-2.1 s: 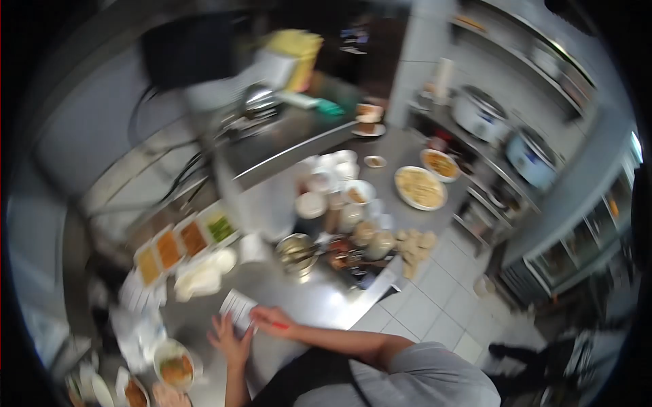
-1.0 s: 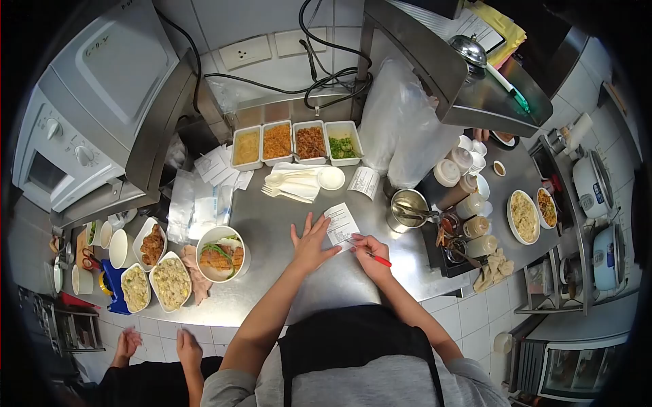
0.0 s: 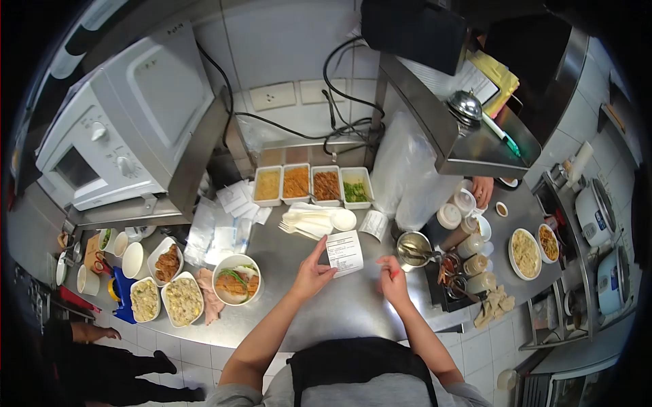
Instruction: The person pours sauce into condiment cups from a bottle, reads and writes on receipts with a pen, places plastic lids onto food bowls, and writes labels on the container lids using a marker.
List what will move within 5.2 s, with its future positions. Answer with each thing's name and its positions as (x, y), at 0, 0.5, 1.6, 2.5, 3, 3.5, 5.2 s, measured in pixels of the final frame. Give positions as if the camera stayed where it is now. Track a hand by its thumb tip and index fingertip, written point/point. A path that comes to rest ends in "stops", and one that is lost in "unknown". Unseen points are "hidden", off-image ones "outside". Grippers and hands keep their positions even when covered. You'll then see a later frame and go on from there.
white paper receipt: (344, 253) (342, 226) outside outside stops
red pen: (388, 271) (378, 255) hidden hidden hidden (371, 250) (371, 250)
left hand: (336, 272)/(324, 237) (329, 244)/(329, 214) outside (292, 343)/(287, 327) (232, 305)/(218, 294) (223, 295)/(223, 287) unknown
right hand: (381, 272)/(378, 263) (366, 284)/(376, 264) (367, 286)/(374, 269) (368, 283)/(373, 266) (366, 286)/(373, 268) stops

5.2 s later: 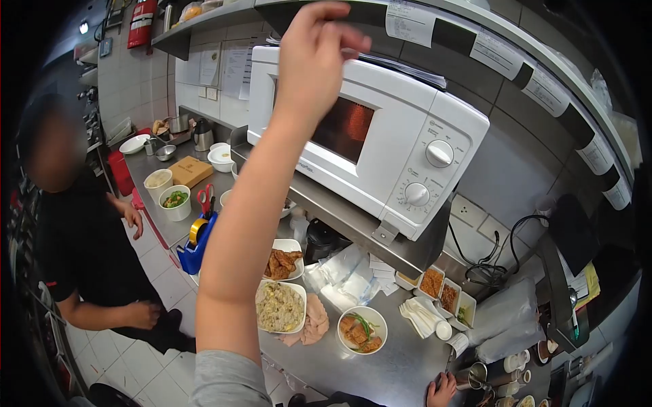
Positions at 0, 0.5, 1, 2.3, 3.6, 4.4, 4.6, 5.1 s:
left hand: (338, 17)/(353, 18) (381, 21)/(394, 13) (400, 56)/(401, 51) (524, 362)/(511, 361) (578, 307)/(585, 292) (572, 307)/(580, 300) (572, 309)/(579, 303) (574, 308)/(579, 306)
right hand: (433, 384)/(444, 374) (434, 383)/(445, 373) (436, 382)/(445, 373) outside (540, 367)/(542, 363) outside outside (527, 364)/(528, 359)

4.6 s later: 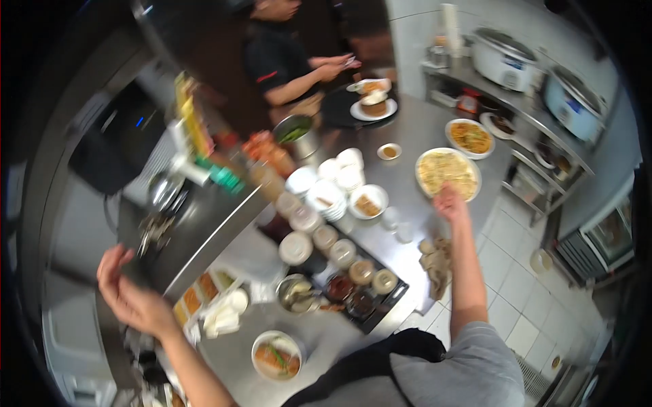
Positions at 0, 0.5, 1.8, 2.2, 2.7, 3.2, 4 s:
large squeeze bottle of dark sauce: (303, 253) (303, 253) (303, 333) (314, 372) (312, 365) (281, 317) (300, 253)
left hand: (123, 277)/(117, 253) (121, 275)/(119, 256) (129, 278)/(122, 273) (127, 277)/(121, 279) (133, 270)/(127, 272) (125, 284)/(122, 277) unknown
right hand: (447, 182)/(444, 185) (302, 234)/(299, 223) (269, 350)/(275, 304) (289, 392)/(284, 362) (288, 387)/(282, 355) (258, 342)/(256, 292) (291, 271)/(295, 236)

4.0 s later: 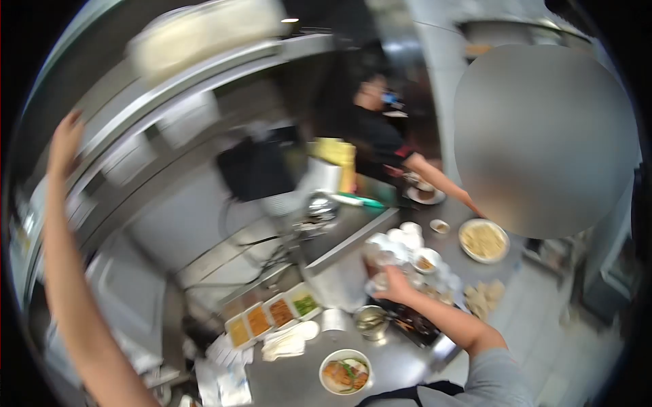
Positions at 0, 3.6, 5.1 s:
left hand: (79, 123)/(80, 111) (50, 319)/(54, 306) unknown
right hand: (375, 295)/(382, 269) (48, 178)/(63, 161) unknown

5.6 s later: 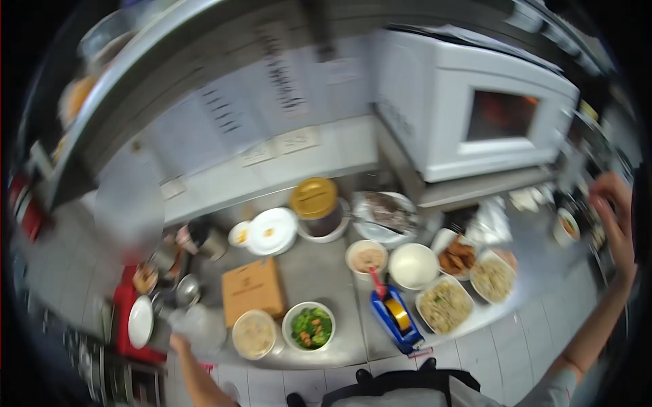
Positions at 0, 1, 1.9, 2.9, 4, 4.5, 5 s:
stack of clear round plastic lids: hidden hidden hidden (137, 145) (569, 246) (517, 229) (517, 229)
clear round plastic lid: hidden hidden hidden hidden (579, 246) (548, 207) (553, 209)
left hand: (178, 328)/(175, 330) (187, 325)/(190, 328) (166, 297)/(160, 293) (109, 189)/(111, 141) (575, 230)/(574, 226) (545, 220)/(548, 208) (555, 223)/(556, 205)
right hand: (598, 203)/(596, 192) (606, 244)/(602, 240) (598, 263)/(595, 254) (600, 307)/(599, 295) (579, 251)/(582, 244) (546, 229)/(544, 223) (557, 211)/(554, 209)

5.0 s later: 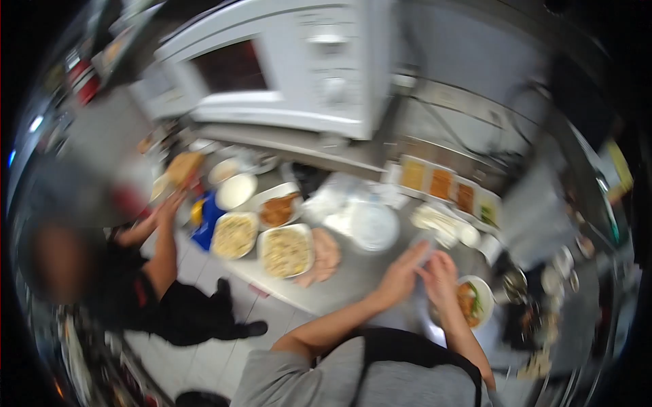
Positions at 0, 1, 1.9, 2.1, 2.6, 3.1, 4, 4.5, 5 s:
clear round plastic lid: (423, 247) (413, 264) (430, 268) (426, 264) (429, 272) (431, 264) (433, 266) (444, 269) (443, 269)
left hand: (410, 269)/(427, 245) (400, 285)/(420, 258) (425, 286)/(431, 268) (424, 286)/(431, 265) (425, 295)/(438, 273) (428, 298)/(444, 280) (428, 299)/(443, 281) (438, 299)/(453, 282) (435, 300)/(450, 283)
right hand: (433, 258)/(431, 252) (426, 270)/(425, 265) (434, 278)/(434, 272) (429, 281)/(429, 274) (433, 288)/(429, 282) (436, 286)/(430, 282) (437, 290)/(431, 284) (444, 296)/(441, 289) (444, 295)/(439, 289)

